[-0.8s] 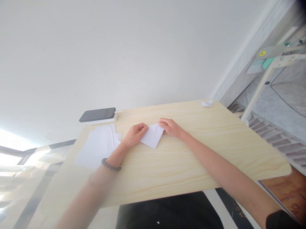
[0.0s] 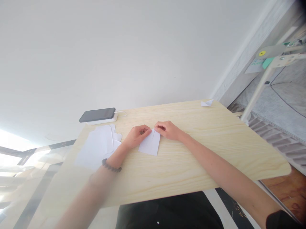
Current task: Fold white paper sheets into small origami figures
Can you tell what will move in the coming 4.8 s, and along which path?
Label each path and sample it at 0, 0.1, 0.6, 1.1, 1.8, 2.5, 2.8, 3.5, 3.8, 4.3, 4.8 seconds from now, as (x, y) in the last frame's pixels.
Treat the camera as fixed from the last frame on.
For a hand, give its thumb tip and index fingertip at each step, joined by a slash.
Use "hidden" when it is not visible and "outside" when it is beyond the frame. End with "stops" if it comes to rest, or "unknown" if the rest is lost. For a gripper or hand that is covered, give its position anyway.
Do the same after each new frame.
white origami paper: (151, 143) (151, 143) (152, 144) (157, 137) (156, 138) (155, 139) (155, 136) (151, 126) (151, 124) (151, 122) (152, 122)
left hand: (151, 131)/(151, 134) (151, 131)/(151, 134) (150, 132)/(150, 136) (148, 133)/(148, 139) (147, 133)/(147, 140) (151, 132)/(149, 137) (150, 131)/(152, 131) (146, 130)/(148, 125) (146, 130)/(149, 126) (149, 132)/(151, 125) (150, 132)/(152, 127)
right hand: (157, 130)/(157, 132) (157, 130)/(156, 132) (157, 129)/(156, 133) (159, 123)/(158, 126) (158, 124)/(156, 128) (158, 127)/(154, 128) (160, 124)/(154, 122) (160, 127)/(156, 124) (158, 126)/(154, 126) (157, 126)/(155, 127) (156, 129)/(154, 129)

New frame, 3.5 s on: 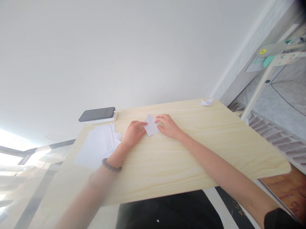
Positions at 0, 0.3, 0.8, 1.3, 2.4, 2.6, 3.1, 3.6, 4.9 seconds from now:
left hand: (146, 129)/(148, 125) (145, 129)/(149, 125) (149, 131)/(151, 124) (149, 132)/(152, 126) (150, 133)/(152, 126) (150, 133)/(151, 125) (151, 134)/(155, 129) (152, 134)/(158, 127) (157, 137)/(159, 128)

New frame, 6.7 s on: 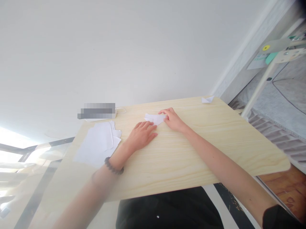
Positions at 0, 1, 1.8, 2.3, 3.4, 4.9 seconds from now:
white origami paper: (155, 119) (155, 119) (155, 120) (155, 119) (153, 125) (153, 125)
left hand: (156, 134)/(157, 128) (156, 134)/(157, 128) (156, 134)/(156, 129) (155, 135)/(157, 130) (149, 129)/(148, 120) (149, 130)/(150, 121)
right hand: (166, 119)/(159, 114) (166, 121)/(157, 115) (166, 120)/(157, 116) (160, 124)/(157, 117) (158, 125)/(154, 119) (157, 126)/(154, 119)

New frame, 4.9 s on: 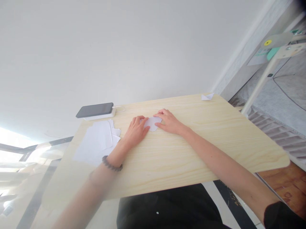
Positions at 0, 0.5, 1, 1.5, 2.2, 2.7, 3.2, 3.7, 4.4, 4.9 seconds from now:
left hand: (148, 128)/(149, 119) (149, 128)/(150, 120) (149, 128)/(150, 120) (149, 128)/(150, 120) (149, 128)/(149, 118) (149, 128)/(148, 117) (149, 128)/(150, 118) (148, 128)/(151, 122) (149, 128)/(152, 125) (150, 129)/(155, 124)
right hand: (157, 125)/(153, 117) (156, 125)/(152, 117) (157, 124)/(150, 119) (157, 124)/(152, 116) (157, 123)/(153, 119) (157, 123)/(154, 120) (157, 123)/(153, 120) (157, 123)/(153, 122) (159, 124)/(153, 127) (158, 123)/(153, 126)

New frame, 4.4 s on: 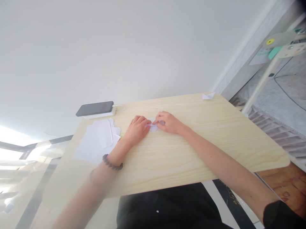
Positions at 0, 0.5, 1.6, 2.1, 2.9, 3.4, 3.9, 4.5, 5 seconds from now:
left hand: (149, 127)/(152, 124) (151, 128)/(155, 123) (151, 125)/(152, 125) (148, 126)/(148, 123) (149, 123)/(145, 119) (150, 123)/(146, 119) (149, 124)/(146, 119) (150, 125)/(147, 120) (148, 123)/(148, 118)
right hand: (159, 123)/(154, 126) (158, 122)/(153, 125) (158, 123)/(158, 123) (156, 127)/(157, 123) (155, 122)/(155, 110) (153, 123)/(154, 119) (154, 123)/(154, 118) (154, 124)/(153, 116) (156, 119)/(155, 112)

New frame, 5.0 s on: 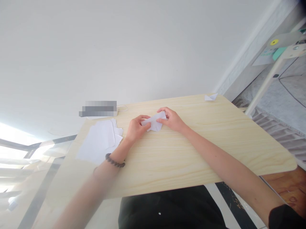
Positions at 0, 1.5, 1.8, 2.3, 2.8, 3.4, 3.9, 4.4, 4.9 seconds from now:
left hand: (151, 124)/(150, 119) (152, 125)/(150, 127) stops
right hand: (158, 121)/(158, 113) (158, 125)/(155, 123) (157, 127)/(157, 127) (157, 128)/(158, 129) (157, 126)/(158, 128) (157, 126)/(158, 128) (157, 125)/(159, 127) (157, 122)/(158, 123) (158, 120)/(159, 121)

